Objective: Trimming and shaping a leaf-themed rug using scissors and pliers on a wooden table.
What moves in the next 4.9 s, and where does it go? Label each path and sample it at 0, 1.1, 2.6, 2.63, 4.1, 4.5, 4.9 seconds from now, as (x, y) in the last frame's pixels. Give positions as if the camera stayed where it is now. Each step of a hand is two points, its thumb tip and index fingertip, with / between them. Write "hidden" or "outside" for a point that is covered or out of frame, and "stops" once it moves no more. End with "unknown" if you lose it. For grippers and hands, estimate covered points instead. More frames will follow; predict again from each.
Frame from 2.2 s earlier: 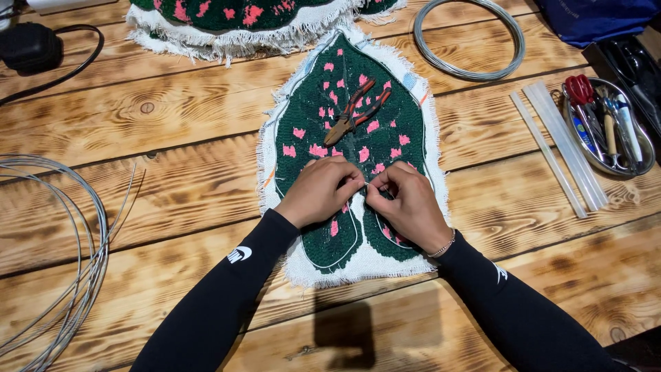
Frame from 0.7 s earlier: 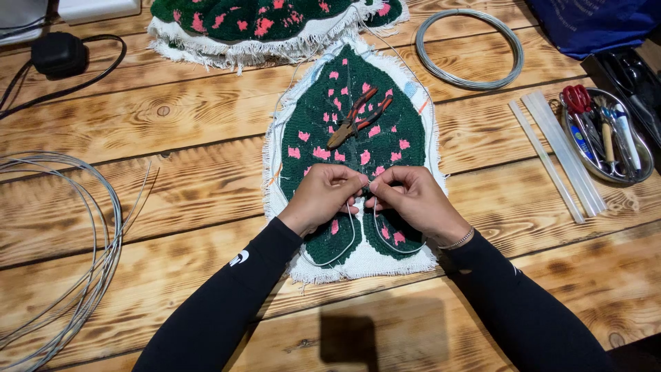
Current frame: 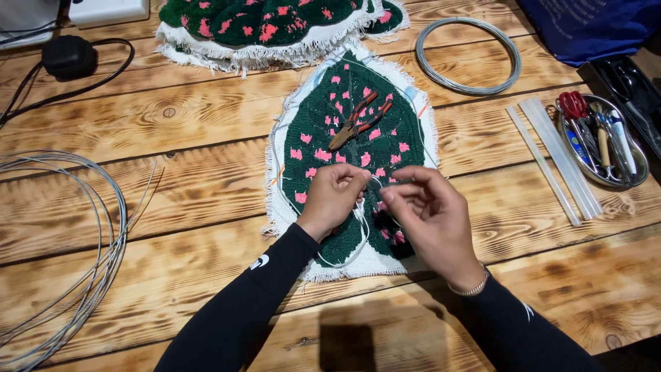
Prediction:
leaf-shaped wire frame: (372, 177) (383, 165) (385, 164) (385, 164) (391, 172) (395, 174) (396, 173)
left hand: (369, 176)/(372, 181) (379, 163)/(385, 170) (381, 163)/(385, 163) (379, 163)/(384, 162) (387, 170)/(388, 174) (393, 174)/(393, 176) (390, 171)/(393, 173)
right hand: (392, 196)/(394, 175) (394, 174)/(389, 165) (399, 197)/(388, 185) (400, 205)/(387, 194) (390, 147)/(396, 155) (393, 180)/(392, 187) (394, 174)/(386, 181)

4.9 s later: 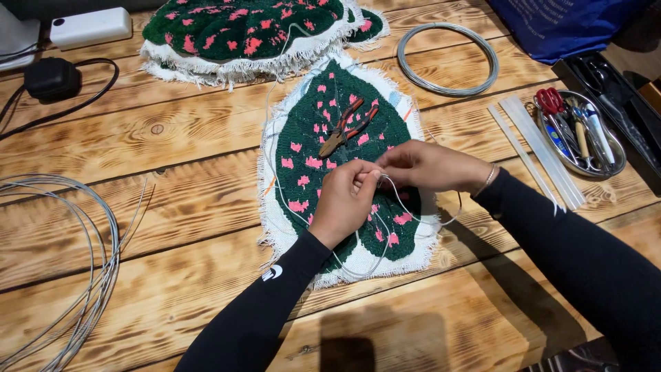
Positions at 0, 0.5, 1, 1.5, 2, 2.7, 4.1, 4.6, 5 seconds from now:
leaf-shaped wire frame: (382, 175) (373, 166) (369, 168) (367, 170) (373, 171) (372, 168) (363, 166) (364, 174) (367, 171)
left hand: (376, 173)/(379, 174) (368, 164)/(371, 166) (360, 165)/(363, 166) (362, 166)/(364, 168) (369, 168)/(369, 172) (368, 166)/(367, 166) (357, 163)/(358, 164) (358, 167)/(359, 171) (363, 169)/(362, 172)
right hand: (380, 176)/(373, 183) (371, 174)/(373, 187) (384, 179)/(376, 154) (372, 180)/(374, 173) (380, 165)/(376, 169) (384, 154)/(380, 154) (370, 176)/(369, 169) (369, 178)/(369, 170) (376, 164)/(373, 171)

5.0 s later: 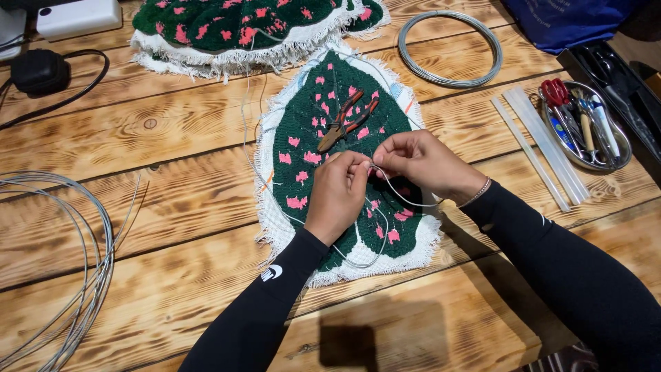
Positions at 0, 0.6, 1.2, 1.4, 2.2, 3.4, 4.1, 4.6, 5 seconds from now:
left hand: (367, 162)/(367, 165) (364, 157)/(363, 159) (372, 166)/(374, 165) (367, 159)/(367, 158) (364, 154)/(362, 156) (363, 166)/(368, 156) (366, 168)/(368, 165) (363, 174)/(358, 172) (361, 175)/(357, 156)
right hand: (380, 157)/(377, 165) (374, 168)/(376, 152) (384, 166)/(381, 178) (374, 186)/(381, 160) (376, 164)/(374, 157) (376, 166)/(376, 178) (374, 166)/(370, 173) (372, 171)/(370, 180) (373, 173)/(372, 178)

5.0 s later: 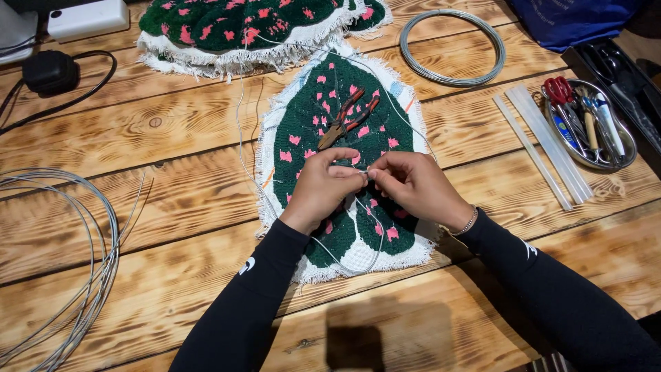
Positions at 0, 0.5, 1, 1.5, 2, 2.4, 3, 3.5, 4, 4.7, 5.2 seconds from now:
left hand: (361, 177)/(356, 158) (356, 161)/(361, 163) (362, 168)/(352, 151) (364, 171)/(364, 169) (348, 149)/(357, 157) (367, 177)/(365, 181) (368, 167)/(362, 186) (360, 167)/(366, 172) (371, 188)/(374, 172) (367, 175)/(361, 178) (369, 171)/(354, 176)
right hand: (372, 175)/(371, 180) (373, 174)/(371, 175) (370, 175)/(371, 183) (369, 175)/(367, 182) (375, 170)/(375, 172) (376, 171)/(376, 171) (379, 169)/(382, 169) (374, 172)/(373, 171) (378, 172)/(377, 178) (376, 173)/(377, 170) (379, 167)/(381, 166)

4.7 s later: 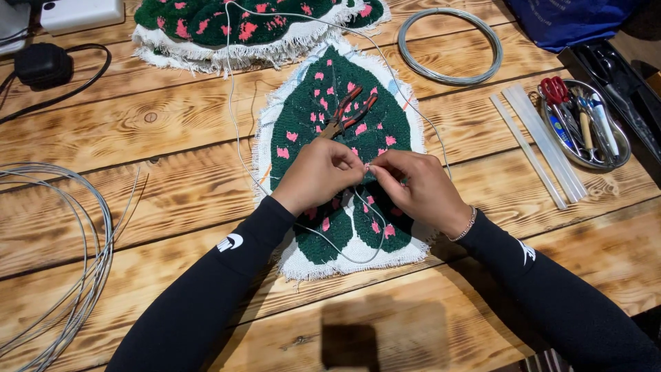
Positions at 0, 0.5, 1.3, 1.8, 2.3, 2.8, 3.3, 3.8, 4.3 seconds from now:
left hand: (365, 173)/(359, 176) (367, 168)/(353, 173) (366, 165)/(364, 160) (360, 156)/(367, 173) (363, 165)/(371, 182) (362, 163)/(371, 181) (368, 178)/(366, 192) (366, 178)/(361, 186) (295, 167)/(275, 134)
right hand: (375, 171)/(376, 168) (378, 164)/(379, 164) (377, 167)/(377, 169) (379, 171)/(380, 166) (381, 175)/(379, 171) (383, 174)/(381, 171) (378, 179)/(378, 174) (379, 177)/(381, 180) (389, 165)/(383, 153)

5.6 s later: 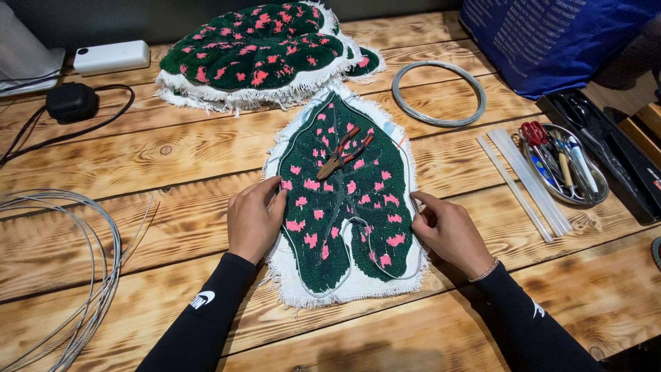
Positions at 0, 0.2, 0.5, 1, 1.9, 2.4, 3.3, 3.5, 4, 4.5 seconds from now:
leaf-shaped wire frame: (355, 218) (356, 219) (357, 218) (344, 222) (299, 219) (301, 217) (298, 221) (300, 222) (292, 223) (292, 223)
green and pink leaf rug: (344, 194) (344, 194) (344, 194) (342, 197) (328, 215) (328, 213) (333, 210) stops
red-handled pliers: (341, 157) (341, 157) (341, 157) (347, 159) (368, 197) stops
left hand: (284, 192)/(277, 181) (280, 191)/(275, 181) (269, 184)/(258, 174) (267, 189)/(267, 195) (319, 214)/(283, 170) (313, 218)/(263, 175) (278, 199)/(262, 176) (280, 200)/(263, 176) (244, 184)/(244, 172) (261, 263)/(227, 198)
right hand: (417, 218)/(413, 196) (417, 216)/(412, 197) (426, 194)/(425, 182) (414, 189)/(420, 202) (369, 204)/(371, 155) (377, 197)/(380, 150) (415, 165)/(395, 150) (372, 183)/(371, 162) (284, 249)/(278, 213) (285, 244)/(277, 214)

